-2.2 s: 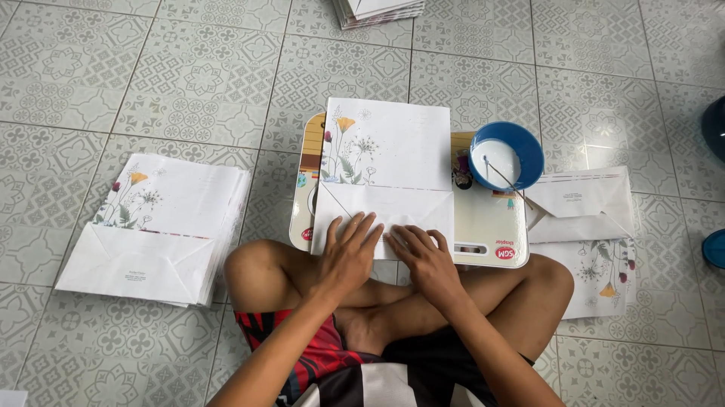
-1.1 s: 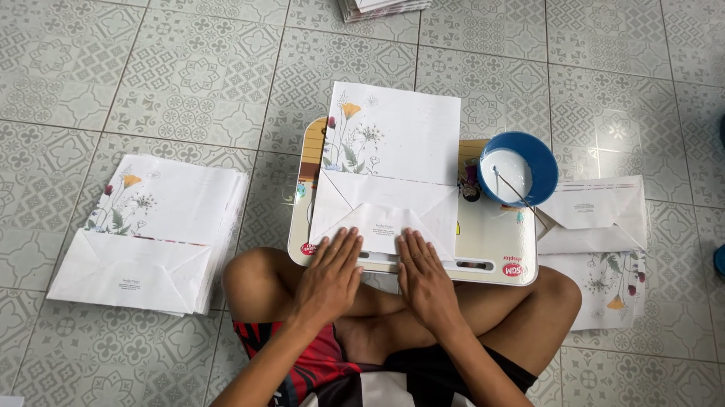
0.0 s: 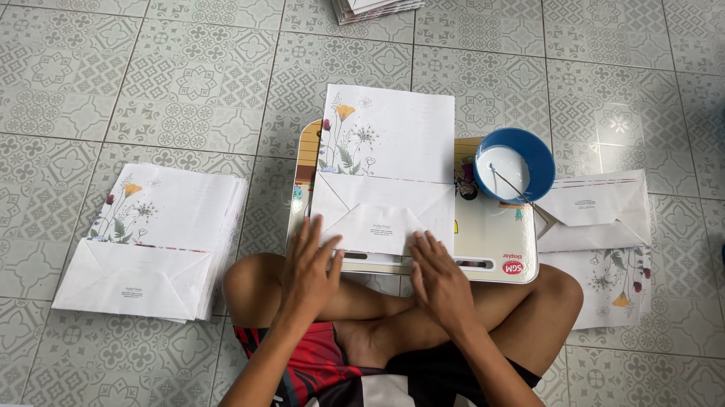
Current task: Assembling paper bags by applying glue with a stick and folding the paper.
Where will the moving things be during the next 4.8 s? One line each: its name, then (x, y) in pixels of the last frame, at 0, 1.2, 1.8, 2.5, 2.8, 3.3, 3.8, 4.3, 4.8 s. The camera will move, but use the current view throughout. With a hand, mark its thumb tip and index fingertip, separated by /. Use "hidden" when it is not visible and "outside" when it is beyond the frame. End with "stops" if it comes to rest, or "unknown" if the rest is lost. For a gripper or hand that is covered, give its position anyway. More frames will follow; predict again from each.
white floral paper bag: (385, 173) (376, 208) (362, 227) (171, 244) (137, 246) (129, 232) (142, 224) (140, 236) (140, 220)
left hand: (342, 252)/(339, 236) (298, 236)/(293, 223) (285, 302)/(291, 285) (112, 323)/(103, 313) (71, 314)/(48, 311) (143, 255)/(112, 242) (153, 259)/(138, 246) (136, 254)/(112, 235) (112, 238)/(81, 221)
right hand: (414, 262)/(406, 243) (452, 218)/(458, 224) (433, 214)/(437, 207) (248, 198)/(267, 180) (209, 210)/(232, 192) (150, 238)/(133, 210) (128, 246)/(123, 219) (133, 247)/(138, 215) (175, 207)/(175, 172)

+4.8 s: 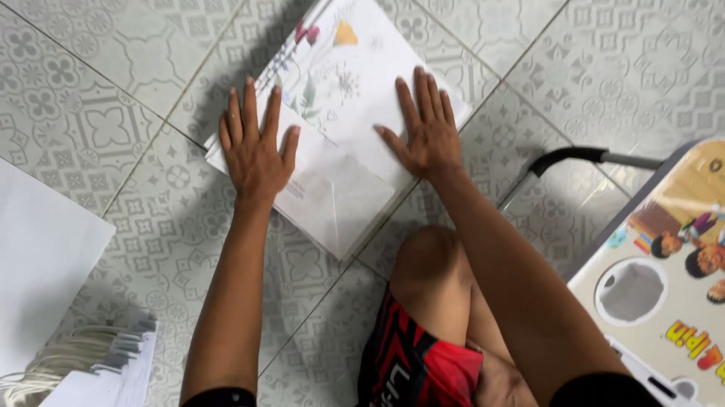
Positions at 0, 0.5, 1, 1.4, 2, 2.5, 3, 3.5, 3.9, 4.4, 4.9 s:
white floral paper bag: (338, 124) (353, 151) stops
white floral paper bag: outside outside outside outside outside outside outside outside outside (664, 316) (672, 323)
left hand: (296, 125)/(276, 87) (317, 150)/(315, 121) outside outside outside outside outside outside outside/(662, 392) outside (561, 390)/(536, 394)
right hand: (379, 129)/(402, 79) (395, 174)/(415, 135) outside outside outside outside outside outside outside outside outside

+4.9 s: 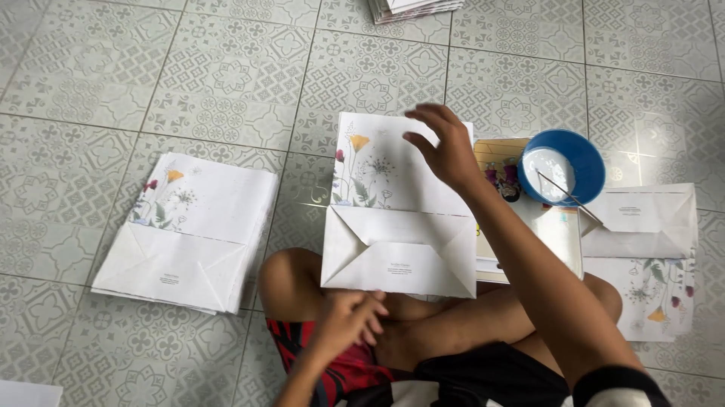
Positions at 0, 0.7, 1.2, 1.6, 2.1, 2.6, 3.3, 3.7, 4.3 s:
white floral paper bag: (402, 206) (409, 191) (407, 199) (406, 199) (405, 196) (406, 196) (407, 196) (408, 196) (412, 190)
left hand: (378, 292)/(383, 313) (359, 241)/(373, 222) (379, 274)/(383, 194) (380, 275)/(380, 194) (382, 175)/(379, 150) (385, 155)/(378, 127) (381, 154)/(386, 147) (404, 221)/(401, 195) (410, 221)/(395, 189)
right hand: (407, 140)/(410, 116) (458, 247)/(443, 234) (431, 276)/(434, 191) (428, 275)/(431, 191) stops

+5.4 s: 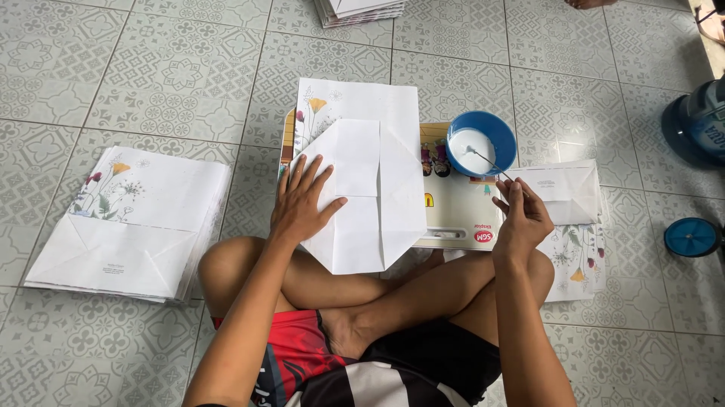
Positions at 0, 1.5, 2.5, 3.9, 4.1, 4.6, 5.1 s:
thin glue applicator stick: (494, 166) (491, 167) (487, 174) (433, 162) (361, 155) (338, 166) (339, 165)
left hand: (346, 198)/(331, 169) (327, 197)/(323, 179) (330, 195)/(325, 177) (324, 194)/(321, 176) stops
right hand: (517, 186)/(519, 180) (525, 196)/(518, 198) (517, 202)/(510, 208) (457, 177)/(455, 180) (400, 171)/(397, 174) (371, 170)/(373, 180) (373, 168)/(375, 178)

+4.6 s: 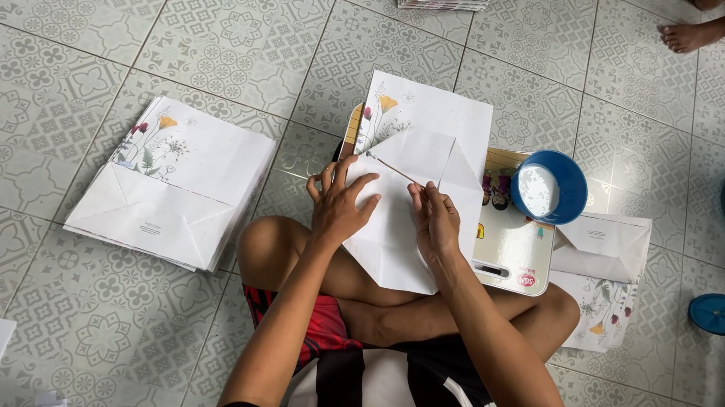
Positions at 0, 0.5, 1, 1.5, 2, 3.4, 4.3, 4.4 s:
thin glue applicator stick: (395, 171) (397, 169) (421, 160) (445, 160) (478, 173) (490, 192) (385, 101) (386, 106)
left hand: (377, 197)/(375, 177) (377, 196)/(376, 177) (377, 198)/(376, 178) (378, 198)/(377, 178) (379, 198)/(378, 179) (377, 202)/(366, 154) (385, 196)/(370, 183) (384, 196)/(370, 182)
right hand: (431, 184)/(431, 195) (434, 183)/(434, 193) (455, 176)/(454, 187) (483, 182)/(479, 194) (512, 204)/(507, 213) (531, 228)/(523, 234) (423, 127)/(416, 135) (421, 130)/(413, 138)

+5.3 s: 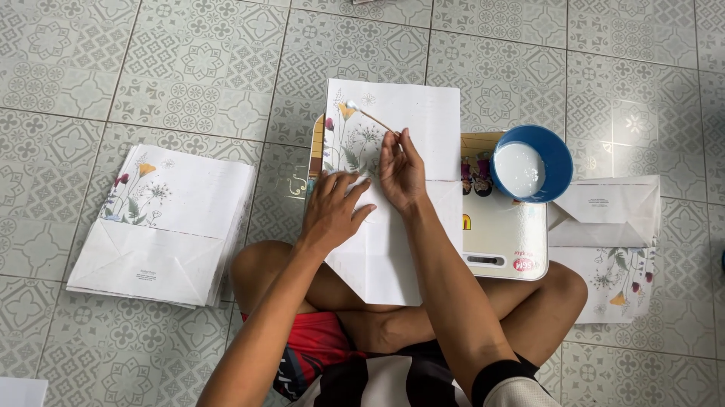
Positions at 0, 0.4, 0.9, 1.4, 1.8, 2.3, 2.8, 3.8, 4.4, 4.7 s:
white floral paper bag: (391, 184) (389, 184) (389, 180) (387, 150) (381, 141) (371, 131) (369, 131) (369, 133) (371, 131) (379, 125)
thin glue applicator stick: (373, 119) (405, 117) (397, 133) (428, 148) (453, 217) (448, 218) (430, 233) (439, 239) (461, 217) (421, 251)
left hand: (371, 204)/(368, 182) (370, 208)/(368, 182) (371, 212)/(367, 180) (362, 173)/(367, 150) (391, 189)/(397, 166) (403, 185)/(398, 157) (405, 189)/(397, 155) (377, 195)/(380, 162) (379, 194)/(380, 161) (395, 186)/(391, 155)
right hand: (407, 132)/(401, 136) (442, 132)/(433, 136) (439, 142)/(433, 152) (474, 165)/(467, 177) (503, 236)/(496, 249) (498, 233)/(496, 245) (478, 243)/(478, 256) (471, 253)/(474, 263) (495, 236)/(495, 247) (443, 268)/(452, 288)

